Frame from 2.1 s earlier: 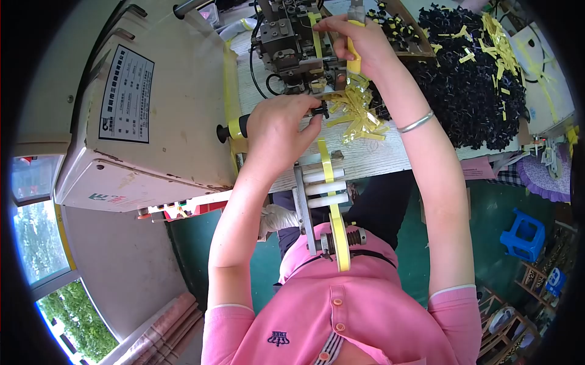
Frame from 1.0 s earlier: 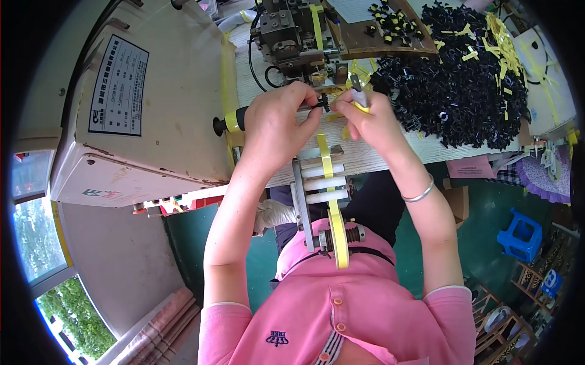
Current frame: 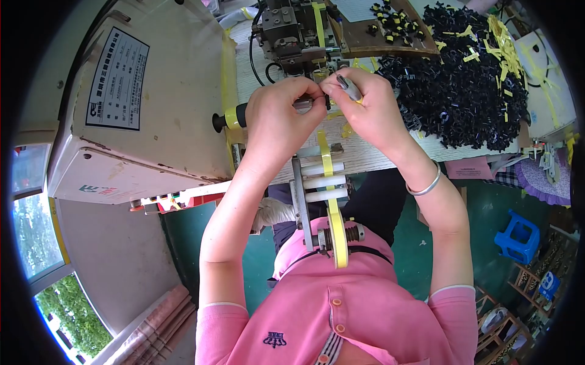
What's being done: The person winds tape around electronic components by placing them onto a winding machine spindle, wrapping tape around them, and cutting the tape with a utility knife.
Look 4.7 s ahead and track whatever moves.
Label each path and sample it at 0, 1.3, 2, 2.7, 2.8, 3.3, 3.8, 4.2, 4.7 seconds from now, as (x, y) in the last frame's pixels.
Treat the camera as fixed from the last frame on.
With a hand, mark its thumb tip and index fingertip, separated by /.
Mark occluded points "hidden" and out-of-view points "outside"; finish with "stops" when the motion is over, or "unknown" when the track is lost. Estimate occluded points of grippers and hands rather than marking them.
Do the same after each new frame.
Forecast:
yellow utility knife: (350, 89) (356, 87) (355, 124) (355, 125) (355, 127) (364, 129) (382, 153) (388, 166) (381, 167)
left hand: (316, 101)/(312, 95) (318, 107)/(318, 96) (321, 100)/(314, 96) (319, 99)/(316, 96) (319, 100)/(316, 97) (325, 202)/(307, 221) outside outside outside
right hand: (325, 88)/(330, 82) (338, 92)/(345, 88) (347, 113)/(350, 128) (342, 108)/(342, 125) (341, 109)/(339, 126) (352, 111)/(344, 126) (375, 138)/(361, 150) (382, 154)/(368, 164) (372, 158)/(361, 166)

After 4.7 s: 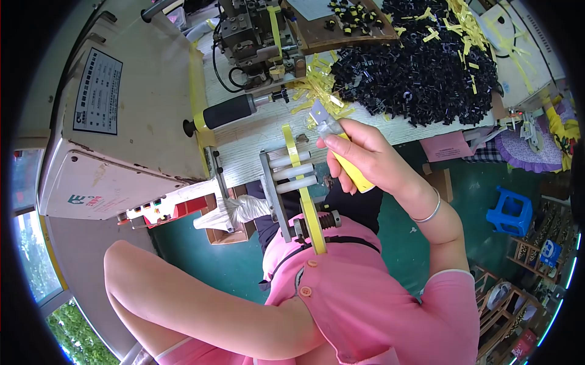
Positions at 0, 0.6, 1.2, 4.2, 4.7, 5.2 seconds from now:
left hand: outside/(323, 359) (332, 364)/(335, 356) (260, 162)/(274, 166) unknown

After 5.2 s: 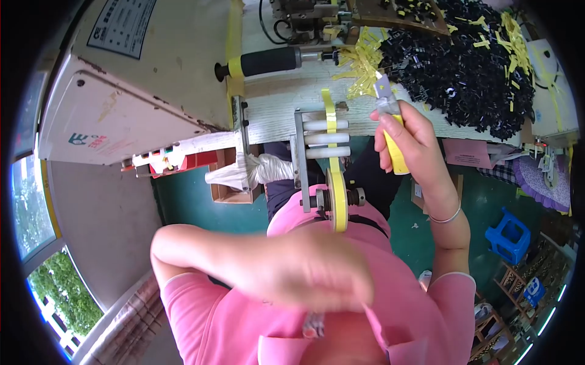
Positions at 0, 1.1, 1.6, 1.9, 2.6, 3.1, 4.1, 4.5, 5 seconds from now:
yellow utility knife: (391, 123) (381, 134) (399, 237) (401, 229) (407, 218) (404, 221) (409, 224) (413, 224) (406, 226)
right hand: (383, 117)/(373, 119) (372, 125)/(362, 123) (372, 264)/(365, 261) (371, 257)/(370, 254) (379, 241)/(368, 233) (376, 243)/(367, 234) (378, 239)/(369, 231) (385, 235)/(376, 230) (382, 238)/(371, 230)

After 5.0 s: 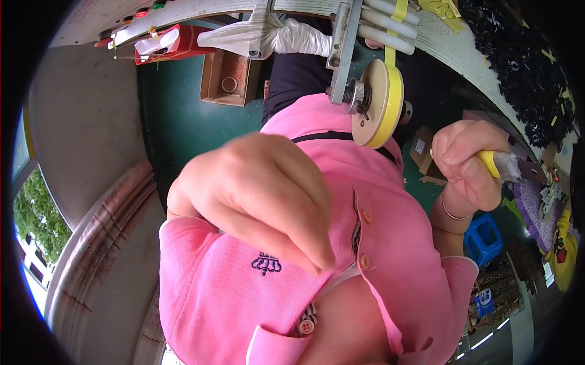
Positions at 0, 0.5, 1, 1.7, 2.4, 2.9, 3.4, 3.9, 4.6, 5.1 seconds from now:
yellow utility knife: (503, 165) (499, 162) (498, 158) (497, 157) (494, 157) (492, 157) (494, 153) (495, 148) stops
left hand: (300, 271)/(326, 258) (247, 71)/(244, 69) (249, 225)/(264, 208) (301, 258)/(313, 264) (279, 195)/(285, 184) (219, 149)/(217, 131) (298, 255)/(329, 227) (334, 271)/(362, 261) (201, 55)/(215, 59) (288, 194)/(311, 157)
right hand: (466, 168)/(446, 152) (465, 167)/(447, 152) (463, 166)/(447, 153) (465, 162)/(449, 150) (461, 164)/(447, 150) (459, 164)/(446, 151) (457, 161)/(442, 149) (459, 157)/(443, 145) (458, 157)/(440, 144) (454, 155)/(436, 142)

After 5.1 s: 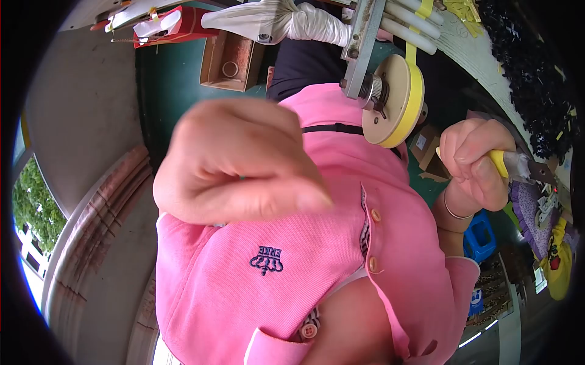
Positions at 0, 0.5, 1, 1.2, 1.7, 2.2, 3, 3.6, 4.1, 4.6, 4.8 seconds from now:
yellow utility knife: (512, 165) (513, 163) (512, 162) (511, 160) (511, 160) (518, 160) (450, 158) (470, 158) (474, 154) (483, 151) (495, 137)
left hand: (305, 200)/(333, 160) (364, 295)/(387, 290) (212, 103)/(260, 106) (81, 64)/(93, 59) (117, 61)/(129, 49) (265, 64)/(262, 53) (322, 135)/(324, 124) (288, 115)/(257, 147) (375, 299)/(380, 302) (335, 300)/(333, 278) (370, 238)/(321, 208)
right hand: (475, 168)/(458, 152) (477, 167)/(461, 151) (477, 166)/(457, 150) (475, 164)/(457, 149) (476, 165)/(460, 149) (482, 160)/(466, 145) (415, 137)/(418, 142) (431, 133)/(432, 135) (432, 129)/(435, 132) (445, 122)/(447, 126) (460, 109)/(458, 113)

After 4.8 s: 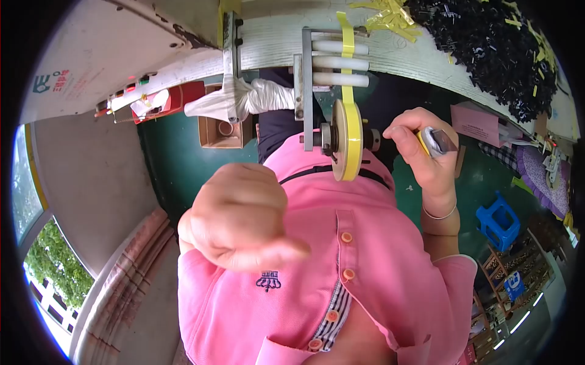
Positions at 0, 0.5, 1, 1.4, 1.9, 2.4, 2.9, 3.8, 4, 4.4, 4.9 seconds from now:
yellow utility knife: (433, 141) (429, 120) (421, 105) (428, 97) (415, 99) (412, 97) (441, 79) outside (393, 1) outside outside
yellow tape strip: (348, 41) (348, 41) (348, 41) (348, 41) (348, 41) (348, 41) (351, 29) (364, 18) (363, 22) (364, 19) (356, 3)
left hand: (296, 255)/(271, 242) (291, 150)/(324, 138) outside outside outside (327, 13)/(320, 8) (352, 8)/(352, 15) outside outside outside outside
right hand: (390, 133)/(392, 135) (394, 110)/(395, 113) (387, 93)/(391, 101) (394, 84)/(400, 93) (382, 90)/(390, 97) (378, 87)/(386, 94) (407, 62)/(402, 66) outside (382, 1)/outside outside outside

